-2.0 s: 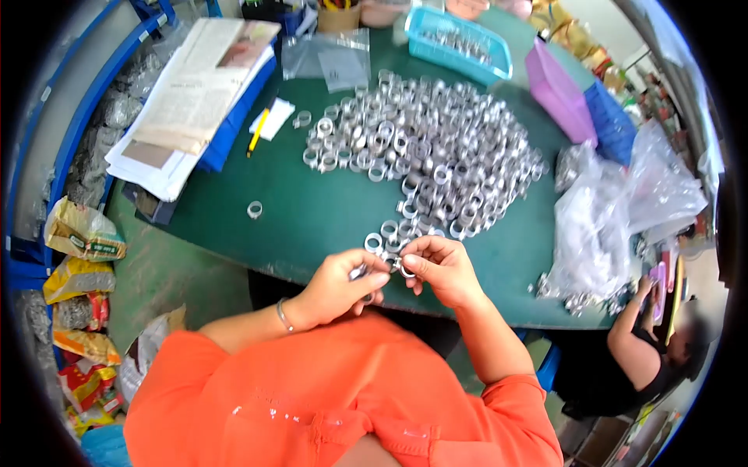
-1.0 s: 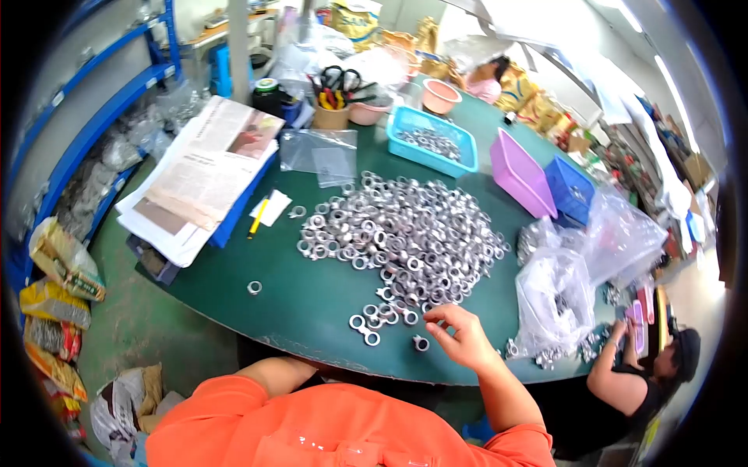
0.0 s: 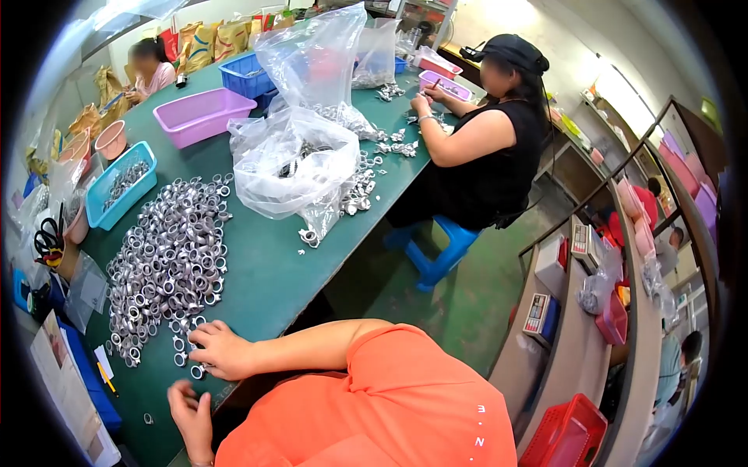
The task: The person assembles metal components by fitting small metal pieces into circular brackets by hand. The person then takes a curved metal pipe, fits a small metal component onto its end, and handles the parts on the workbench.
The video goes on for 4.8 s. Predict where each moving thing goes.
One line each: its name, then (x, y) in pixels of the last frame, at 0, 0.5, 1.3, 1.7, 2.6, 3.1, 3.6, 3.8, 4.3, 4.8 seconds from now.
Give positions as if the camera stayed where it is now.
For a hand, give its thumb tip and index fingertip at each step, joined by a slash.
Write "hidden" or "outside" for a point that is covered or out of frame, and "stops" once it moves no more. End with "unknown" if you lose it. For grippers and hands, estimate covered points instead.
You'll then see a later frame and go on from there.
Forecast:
small silver ring bracket: (198, 371) (198, 371) (198, 371) (198, 371) (200, 367) (206, 380) (210, 381) (206, 378) hidden hidden
small silver ring bracket: hidden hidden (193, 352) (193, 352) (193, 352) (193, 352) (193, 352) (193, 352) (199, 348) (202, 376)
left hand: (204, 402)/(188, 385) (198, 369)/(183, 358) (211, 378)/(214, 377) (219, 384)/(215, 381) (206, 386)/(209, 382) (208, 385)/(213, 386) (214, 389)/(211, 388) (211, 389)/(205, 388) (206, 386)/(210, 384) (204, 382)/(207, 381)
right hand: (212, 369)/(197, 358) (228, 330)/(217, 323) (222, 372)/(218, 371) (216, 358)/(213, 364) (217, 367)/(206, 361) (221, 382)/(216, 379) (215, 371)/(208, 371) (217, 380)/(205, 366) (206, 350)/(198, 346) (216, 379)/(208, 378)

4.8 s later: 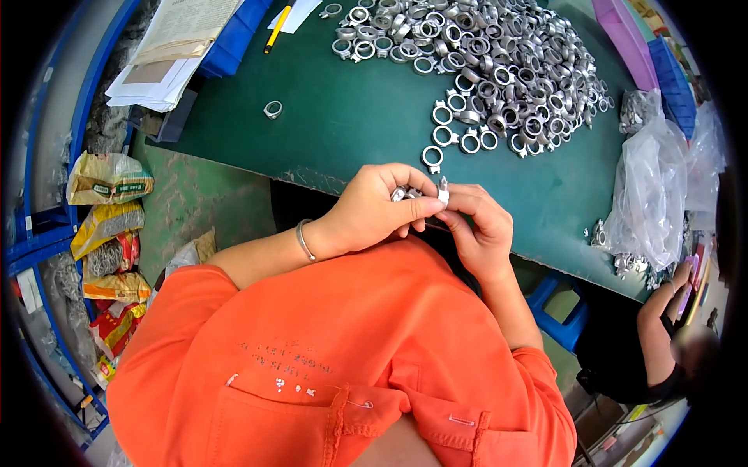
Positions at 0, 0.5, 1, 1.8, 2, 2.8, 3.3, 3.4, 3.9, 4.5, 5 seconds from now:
small silver ring bracket: (432, 156) (432, 156) (430, 166) (438, 188) (438, 192) (322, 237) hidden hidden hidden hidden hidden
small silver ring bracket: (443, 135) (443, 135) (443, 135) (443, 135) (443, 135) (446, 158) (456, 198) (456, 199) (434, 191) stops
small silver ring bracket: (470, 144) (470, 144) (470, 144) (470, 144) (470, 144) (470, 144) (470, 144) (470, 144) (470, 144) (448, 181) (447, 181)
small silver ring bracket: (489, 140) (489, 140) (489, 140) (489, 140) (489, 140) (489, 140) (489, 140) (489, 140) (489, 140) (464, 174) (469, 174)
left hand: (435, 201)/(437, 203) (426, 200)/(435, 193) (408, 181)/(410, 188) (423, 201)/(425, 199) (422, 199)/(426, 195) (326, 215)/(341, 229) (402, 196)/(408, 187) (382, 220)/(388, 212) (426, 207)/(428, 197) (421, 204)/(425, 196) (416, 199)/(426, 175)
right hand: (442, 210)/(443, 204) (447, 210)/(458, 178) (431, 179)/(433, 171) (439, 208)/(457, 192) (442, 207)/(461, 194) (445, 169)/(454, 166) (454, 216)/(475, 198) (453, 219)/(478, 196) (471, 198)/(474, 193) (464, 190)/(464, 173) (436, 210)/(441, 200)

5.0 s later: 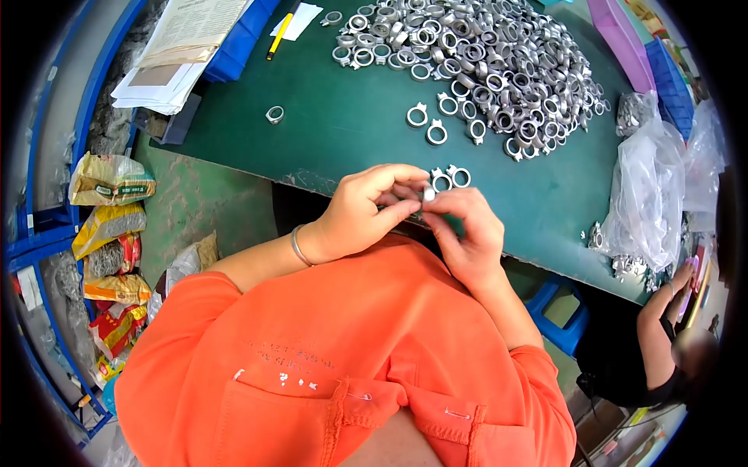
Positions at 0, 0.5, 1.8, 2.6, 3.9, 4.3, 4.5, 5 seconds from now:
small silver ring bracket: (428, 195) (390, 194) hidden hidden hidden hidden hidden hidden
small silver ring bracket: (442, 183) (436, 189) (394, 193) (396, 196) hidden hidden hidden hidden
small silver ring bracket: (460, 177) (460, 177) (474, 176) (436, 198) (437, 186) (435, 190) (434, 192) (419, 194)
left hand: (411, 201)/(421, 177) (415, 196)/(418, 197) (417, 195)/(418, 195) (426, 202)/(428, 204) (422, 191)/(424, 191) (423, 203)/(426, 203) (426, 208)/(423, 196) (416, 199)/(421, 190)
right hand: (431, 212)/(435, 202) (440, 204)/(446, 195) (461, 195)/(471, 177) (436, 212)/(438, 204) (437, 199)/(437, 191) (435, 206)/(445, 197) (437, 208)/(457, 197) (439, 209)/(452, 207)

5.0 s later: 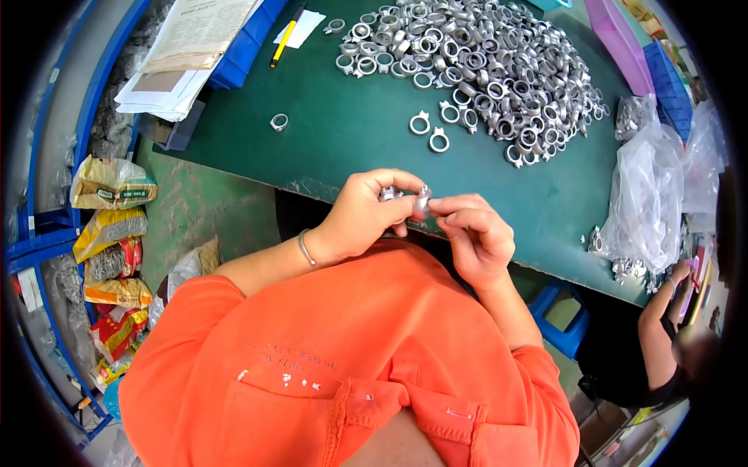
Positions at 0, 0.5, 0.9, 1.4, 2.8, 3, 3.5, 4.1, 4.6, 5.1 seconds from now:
small silver ring bracket: (422, 202) (373, 206) hidden hidden hidden hidden hidden hidden hidden hidden
small silver ring bracket: (438, 142) (434, 155) (434, 187) (430, 197) hidden hidden hidden hidden hidden hidden
small silver ring bracket: (418, 125) (418, 125) (418, 125) (418, 125) (413, 204) (412, 193) (349, 177) hidden hidden hidden
small silver ring bracket: (335, 26) (335, 26) (335, 26) (335, 26) (335, 26) (335, 26) (335, 26) (335, 26) (363, 72) (399, 140)
left hand: (419, 206)/(424, 198) (393, 178)/(394, 180) (420, 198)/(422, 196) (411, 200)/(422, 191) (403, 216)/(405, 209) (401, 208)/(401, 199) (335, 149)/(354, 161) (351, 159)/(355, 168) (343, 28)/(346, 25) (386, 117)/(395, 87)
right hand: (441, 216)/(454, 214) (438, 167)/(439, 161) (435, 198)/(441, 193) (434, 207)/(437, 189) (410, 222)/(419, 213) (429, 219)/(433, 215) (352, 162)/(338, 139) (369, 139)/(362, 112) (462, 186)/(463, 161) (485, 150)/(485, 137)

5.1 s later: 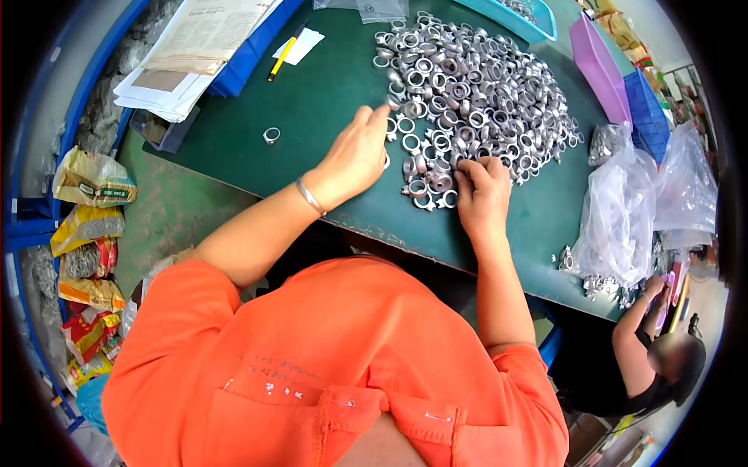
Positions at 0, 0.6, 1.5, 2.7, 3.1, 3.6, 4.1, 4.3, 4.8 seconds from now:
left hand: (374, 139)/(385, 112) (428, 202)/(432, 205) (427, 207)/(428, 209) (429, 207)/(430, 207) (425, 204)/(429, 209) (421, 200)/(426, 209) (420, 203)/(424, 207) (421, 206)/(425, 207) (422, 217)/(423, 212)
right hand: (463, 174)/(464, 162) (434, 222)/(460, 209) (433, 221)/(460, 211) (427, 221)/(457, 199) (430, 217)/(437, 204) (428, 219)/(436, 206) (428, 222)/(437, 211) (428, 225)/(435, 212) (450, 212)/(431, 213)

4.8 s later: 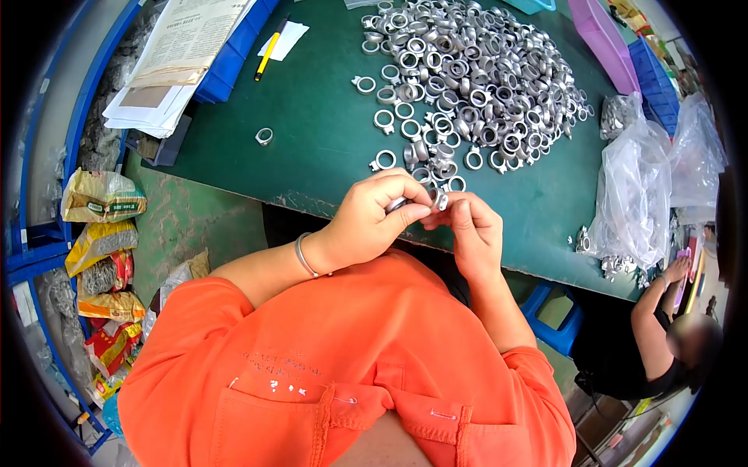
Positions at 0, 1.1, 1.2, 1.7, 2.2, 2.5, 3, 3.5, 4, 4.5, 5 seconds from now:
small silver ring bracket: (396, 204) (357, 186) (351, 185) (348, 185) (350, 185) (350, 183) (349, 184) (352, 182) (360, 148) stops
small silver ring bracket: (441, 202) (471, 152) (467, 126) outside hidden hidden hidden hidden hidden hidden hidden
curved metal pipe with flange: hidden hidden hidden hidden hidden hidden outside hidden (408, 83) (402, 100) (407, 102)
left hand: (424, 209)/(425, 204) (383, 178)/(381, 174) (374, 172)/(372, 168) (370, 172)/(370, 167) (372, 173)/(370, 166) (372, 174)/(371, 167) (372, 172)/(371, 165) (374, 170)/(372, 163) (404, 159)/(400, 125) (405, 160)/(400, 136) (408, 165)/(401, 130)
right hand: (455, 202)/(435, 204) (475, 156)/(473, 138) (473, 125)/(468, 113) outside outside outside outside (472, 41)/(470, 32) (405, 185)/(401, 144) (399, 192)/(394, 162) (400, 194)/(396, 170)

